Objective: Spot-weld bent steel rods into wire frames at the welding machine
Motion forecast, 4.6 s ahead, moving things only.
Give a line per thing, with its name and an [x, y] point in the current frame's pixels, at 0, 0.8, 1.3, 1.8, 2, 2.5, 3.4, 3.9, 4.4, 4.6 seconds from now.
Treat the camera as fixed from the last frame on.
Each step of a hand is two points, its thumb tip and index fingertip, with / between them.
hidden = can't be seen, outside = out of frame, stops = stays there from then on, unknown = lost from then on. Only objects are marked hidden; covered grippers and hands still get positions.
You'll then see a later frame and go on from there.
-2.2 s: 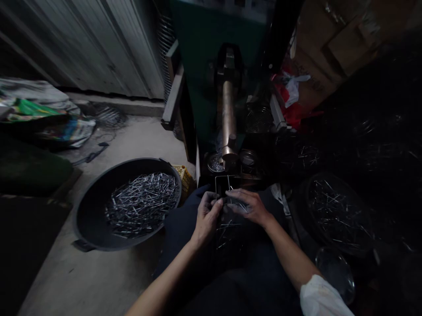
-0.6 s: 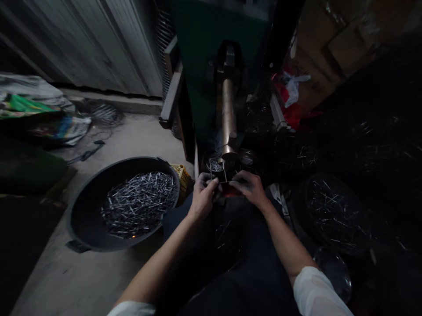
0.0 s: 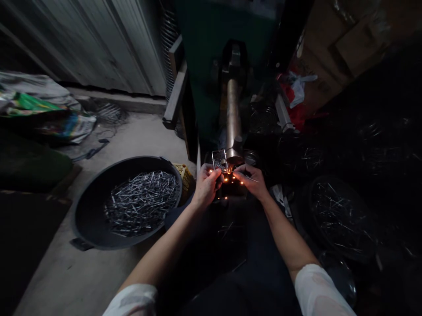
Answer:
bent steel wire frame: hidden [230, 230] [228, 205] [226, 197] [225, 194] [224, 189] [222, 166] [220, 161] hidden hidden
bunch of short steel rods: [247, 176] [265, 205] [244, 221] [242, 215] [241, 211] [241, 206] [245, 179] [246, 174] [265, 221] [262, 220]
left hand: [224, 169]/[217, 171] [224, 237]/[227, 242] [225, 210]/[219, 215] [225, 206]/[220, 211] [225, 204]/[220, 208] [224, 198]/[219, 203] [222, 170]/[217, 174] [222, 166]/[217, 170] [210, 215]/[206, 215] [221, 235]/[224, 237]
right hand: [235, 174]/[235, 173] [258, 204]/[260, 198] [237, 226]/[235, 208] [233, 218]/[229, 203] [234, 214]/[228, 200] [234, 210]/[228, 195] [236, 177]/[236, 177] [237, 178]/[236, 171] [260, 222]/[257, 214] [260, 225]/[255, 218]

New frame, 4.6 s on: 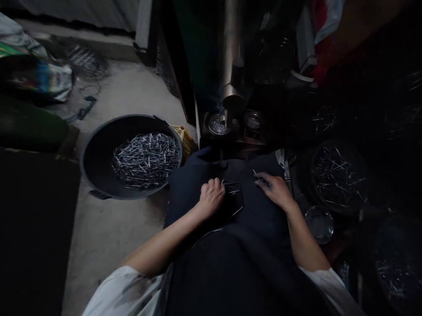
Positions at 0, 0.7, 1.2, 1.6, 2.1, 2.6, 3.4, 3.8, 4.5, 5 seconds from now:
bent steel wire frame: [224, 184] [226, 163] [225, 152] [223, 146] [222, 144] [222, 142] [217, 115] [190, 138] hidden hidden
left hand: [220, 190]/[223, 191] [223, 165]/[219, 169] [226, 156]/[221, 162] [223, 152]/[218, 158] [222, 149]/[217, 155] [223, 148]/[217, 154] [220, 115]/[210, 123] [183, 129]/[177, 136] [222, 186]/[223, 189] [209, 198]/[214, 196]
right hand: [257, 182]/[253, 176] [233, 184]/[229, 165] [233, 172]/[228, 154] [232, 168]/[227, 149] [230, 165]/[225, 147] [229, 163]/[225, 144] [234, 126]/[234, 130] [273, 159]/[272, 157] unknown

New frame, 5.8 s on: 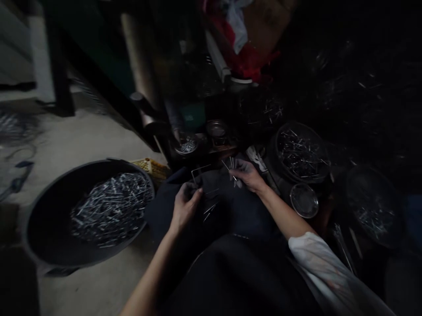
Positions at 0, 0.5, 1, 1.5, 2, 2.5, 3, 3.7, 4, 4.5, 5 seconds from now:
bent steel wire frame: [199, 176] [191, 173] [184, 171] [182, 170] [173, 164] [171, 163] [171, 157] [159, 139] [109, 180] hidden hidden
bunch of short steel rods: [233, 169] [214, 184] [210, 182] [208, 181] [203, 176] [200, 174] [202, 163] [200, 145] [233, 163] [231, 176] [211, 187]
left hand: [205, 187]/[199, 190] [192, 184]/[190, 185] [187, 180]/[184, 183] [185, 180]/[182, 181] [176, 175]/[175, 177] [174, 174]/[173, 177] [170, 162]/[168, 165] [163, 143]/[161, 147] [107, 175]/[119, 179] [193, 203]/[197, 204] [191, 186]/[190, 185]
right hand: [230, 170]/[232, 170] [205, 190]/[195, 181] [200, 188]/[192, 178] [198, 187]/[189, 177] [192, 183]/[183, 172] [190, 182]/[180, 172] [186, 167]/[189, 160] [189, 150]/[191, 145] [228, 171]/[229, 171] [224, 180]/[231, 177] [202, 194]/[191, 182]

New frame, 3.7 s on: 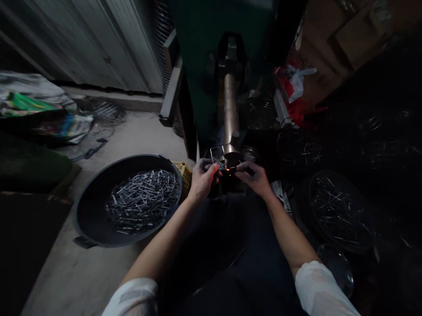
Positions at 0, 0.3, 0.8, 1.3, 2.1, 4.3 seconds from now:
bent steel wire frame: [218, 159] [169, 179] hidden hidden hidden hidden
bent steel wire frame: hidden hidden hidden [227, 198] [224, 186] hidden
bunch of short steel rods: [248, 173] [269, 198] [263, 209] [246, 215] [245, 202] [266, 182]
left hand: [221, 163]/[216, 165] [169, 175]/[174, 180] [218, 224]/[220, 225] [228, 207]/[224, 205] [225, 197]/[221, 193] [194, 212]/[193, 212]
right hand: [238, 175]/[239, 170] [264, 204]/[262, 203] [256, 212]/[262, 211] [235, 219]/[230, 203] [232, 207]/[228, 190] [259, 187]/[260, 182]

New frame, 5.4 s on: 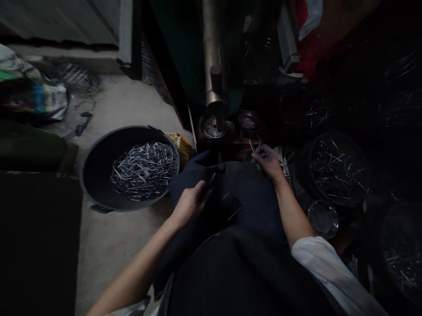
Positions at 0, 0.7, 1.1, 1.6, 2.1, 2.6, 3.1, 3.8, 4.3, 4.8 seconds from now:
bent steel wire frame: [210, 183] [218, 159] [216, 152] [213, 147] [213, 146] [207, 124] [205, 119] hidden hidden hidden
bunch of short steel rods: [260, 153] [238, 176] [237, 171] [235, 166] [235, 163] [239, 139] [239, 133] [258, 157] hidden hidden
left hand: [211, 191]/[205, 195] [220, 169]/[216, 165] [217, 164]/[213, 159] [215, 159]/[211, 155] [214, 157]/[210, 152] [209, 130]/[205, 129] [209, 125]/[203, 126] [222, 202]/[222, 204] [214, 166]/[217, 170] [219, 163]/[220, 167]
right hand: [252, 154]/[256, 156] [230, 178]/[223, 168] [228, 175]/[221, 164] [225, 170]/[218, 160] [225, 168]/[218, 157] [225, 137]/[226, 138] [226, 132]/[225, 131] [247, 157]/[249, 150] [229, 184]/[225, 169] [227, 179]/[221, 166]

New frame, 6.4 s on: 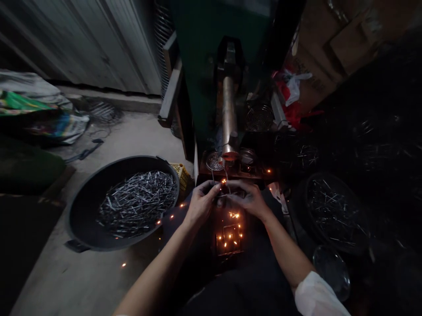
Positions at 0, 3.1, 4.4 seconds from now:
bent steel wire frame: hidden [230, 220] [226, 194]
left hand: [223, 184]/[221, 186] [232, 231]/[225, 239] [227, 207]/[225, 202]
right hand: [228, 197]/[226, 183] [334, 262]/[338, 268] [233, 217]/[230, 202]

